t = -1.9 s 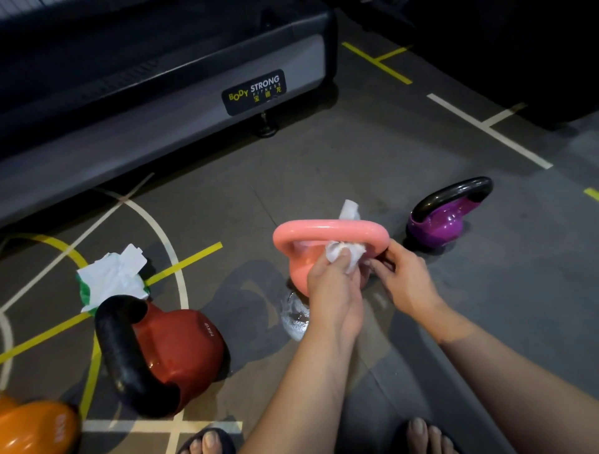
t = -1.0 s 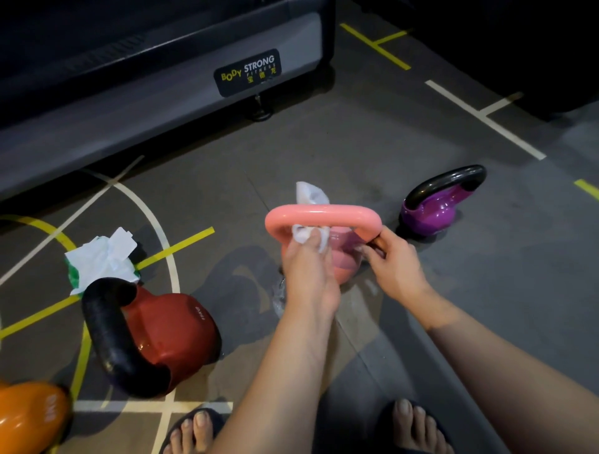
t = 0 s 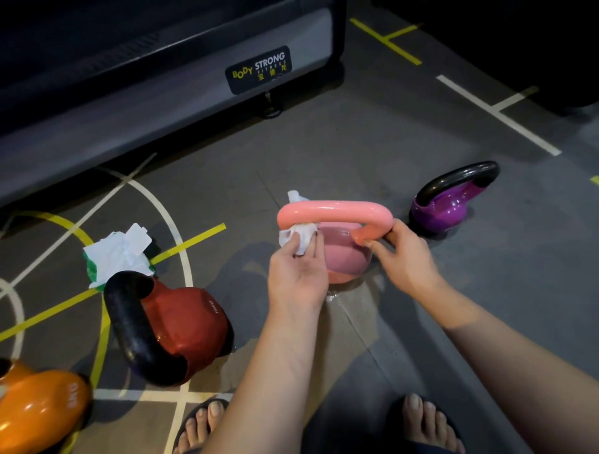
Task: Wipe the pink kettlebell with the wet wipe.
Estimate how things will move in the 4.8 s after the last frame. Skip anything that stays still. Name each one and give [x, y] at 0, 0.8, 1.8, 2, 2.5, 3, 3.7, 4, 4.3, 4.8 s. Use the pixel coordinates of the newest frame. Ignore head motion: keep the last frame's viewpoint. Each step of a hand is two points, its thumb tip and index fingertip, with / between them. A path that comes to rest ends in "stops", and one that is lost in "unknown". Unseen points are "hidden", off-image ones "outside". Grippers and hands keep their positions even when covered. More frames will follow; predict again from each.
pink kettlebell: [336, 241] [331, 242] [332, 238] [334, 235] [332, 236] [331, 229] [329, 232] [327, 233] [330, 230] [327, 239]
white wet wipe: [299, 235] [313, 243] [297, 230] [295, 230] [288, 229] [298, 252] [306, 231] [292, 233] [294, 242] [360, 252]
left hand: [305, 237]/[306, 225] [306, 255]/[309, 238] [287, 213]/[288, 202] [291, 214]/[289, 200] [291, 218]/[288, 204] [293, 220]/[282, 213] [290, 219]/[283, 214] [283, 210]/[280, 215] [281, 211]/[281, 216] [288, 217]/[284, 214]
right hand: [361, 240]/[373, 222] [349, 239]/[353, 220] [300, 231]/[283, 233] [304, 244]/[303, 234] [289, 233]/[282, 224] [310, 241]/[308, 233] [303, 237]/[303, 224] [291, 232]/[292, 215] [305, 238]/[302, 238] [372, 264]/[369, 248]

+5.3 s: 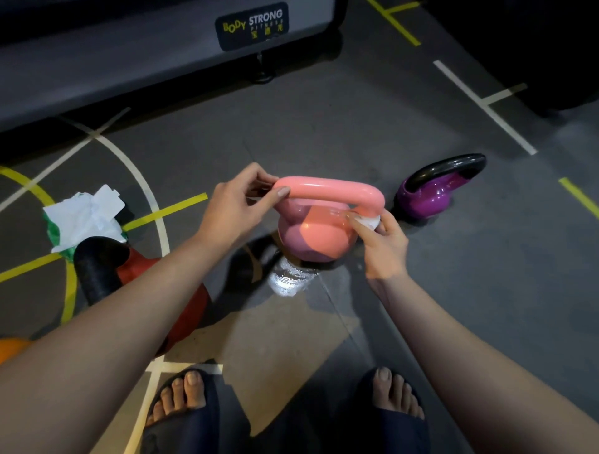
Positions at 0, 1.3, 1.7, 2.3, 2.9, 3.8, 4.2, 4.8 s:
pink kettlebell: [323, 218] [317, 218] [314, 225] [315, 223] [322, 218] [318, 218] [318, 217] [368, 211]
white wet wipe: [367, 222] [346, 203] [296, 202] [307, 182] [288, 188] [270, 231] [255, 196] [344, 179]
left hand: [286, 190]/[274, 188] [287, 191]/[273, 190] [285, 193]/[271, 190] [299, 206]/[295, 158] [290, 202]/[288, 178] [284, 222]/[260, 232] [257, 188]/[249, 197] [343, 166]/[338, 171]
right hand: [347, 221]/[360, 209] [337, 208]/[329, 163] [291, 201]/[287, 145] [310, 223]/[318, 154] [341, 209]/[345, 174] [341, 207]/[349, 169] [329, 213]/[349, 167] [378, 197]/[394, 208]

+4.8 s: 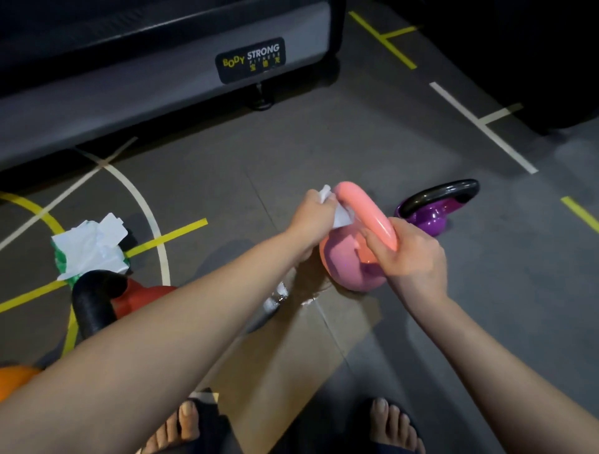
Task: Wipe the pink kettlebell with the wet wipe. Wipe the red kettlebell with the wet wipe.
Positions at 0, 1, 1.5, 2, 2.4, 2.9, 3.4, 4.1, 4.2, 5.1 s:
white wet wipe: [335, 208] outside [201, 322] [210, 364] [176, 392] [173, 391] [174, 377] [221, 336] [232, 317] [223, 291]
red kettlebell with black handle: [126, 301] [126, 301] [126, 301] [126, 301] [144, 329] [147, 326] [148, 327] [143, 322] stops
left hand: [334, 196]/[330, 200] outside outside/[17, 426] [105, 343]/[77, 307] [145, 316]/[130, 288] [148, 310]/[116, 276] [142, 290]/[134, 284] [99, 318]/[81, 311] [107, 322]/[80, 314] [100, 257]/[108, 276]
right hand: [366, 229]/[383, 238] outside [211, 311]/[204, 324] [220, 355]/[228, 348] [139, 393]/[164, 363] [144, 385]/[170, 350] [135, 379]/[174, 344] [211, 325]/[245, 300] [218, 317]/[248, 296] [218, 288]/[207, 294]

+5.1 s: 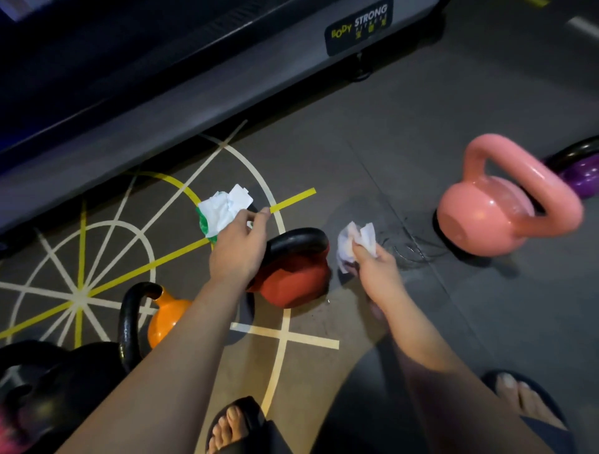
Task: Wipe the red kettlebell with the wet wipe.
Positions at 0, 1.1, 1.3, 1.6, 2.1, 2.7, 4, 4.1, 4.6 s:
white wet wipe: [356, 245] [319, 260] [318, 260] [324, 259] [343, 249] [331, 254] [329, 243] [326, 235] [323, 237]
left hand: [263, 209]/[263, 228] [258, 218]/[261, 218] stops
right hand: [349, 242]/[342, 246] [302, 258]/[310, 239] [310, 265]/[314, 259] [327, 265]/[332, 272] [347, 250]/[352, 249] [325, 275]/[319, 262] [338, 266]/[331, 267] [341, 258]/[322, 246] [321, 260]/[311, 230]

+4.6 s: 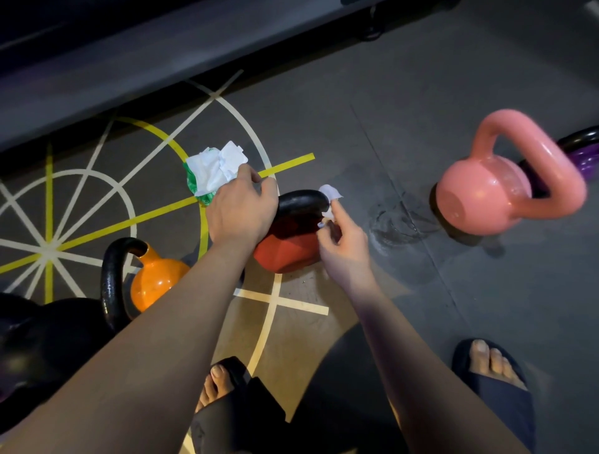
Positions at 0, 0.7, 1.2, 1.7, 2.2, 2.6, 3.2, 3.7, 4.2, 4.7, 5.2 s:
white wet wipe: [328, 202] [315, 183] [316, 185] [322, 191] [318, 188] [309, 187] [322, 204] [306, 186] [311, 191] [284, 196] [263, 197]
red kettlebell with black handle: [288, 232] [288, 233] [287, 233] [288, 232] [287, 232] [284, 235] [271, 246] [279, 237] [280, 238] [264, 244] [261, 246]
left hand: [262, 177]/[257, 182] [262, 177]/[257, 182] [262, 177]/[257, 184] [261, 176]/[257, 183] [259, 176]/[256, 184] [264, 180]/[258, 188] [255, 219]/[254, 205] [266, 228]/[261, 207] [266, 235]/[262, 205] [245, 219]/[246, 194] [221, 215]/[227, 204]
right hand: [323, 226]/[316, 194] [326, 212]/[314, 176] [328, 216]/[316, 183] [325, 224]/[325, 184] [327, 217]/[319, 189] [319, 210]/[313, 178] [349, 230]/[329, 209] [320, 218]/[303, 202] [324, 196]/[305, 181] [299, 221]/[285, 199] [264, 226]/[253, 197]

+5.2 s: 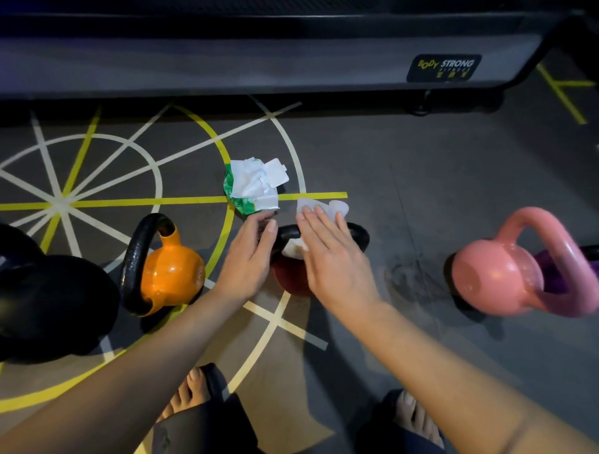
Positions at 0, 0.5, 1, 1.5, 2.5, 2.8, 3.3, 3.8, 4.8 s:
white wet wipe: [316, 217] [337, 230] [270, 235] [289, 240] [296, 247] [293, 236] [277, 229] [273, 227] [272, 230]
red kettlebell with black handle: [299, 261] [304, 259] [289, 268] [307, 260] [314, 258] [312, 259] [308, 258] stops
left hand: [273, 221]/[274, 213] [264, 233]/[274, 229] [261, 246]/[265, 229] [293, 255]/[290, 225] [290, 248]/[290, 218] [286, 244]/[290, 219] [271, 240]/[273, 220] [267, 249]/[265, 222] [277, 250]/[274, 218]
right hand: [310, 244]/[305, 214] [358, 239]/[351, 213] [313, 248]/[298, 220] [298, 259]/[306, 198] [322, 251]/[331, 214] [323, 247]/[330, 223] [334, 247]/[333, 231] [343, 248]/[338, 229] [326, 254]/[325, 207]

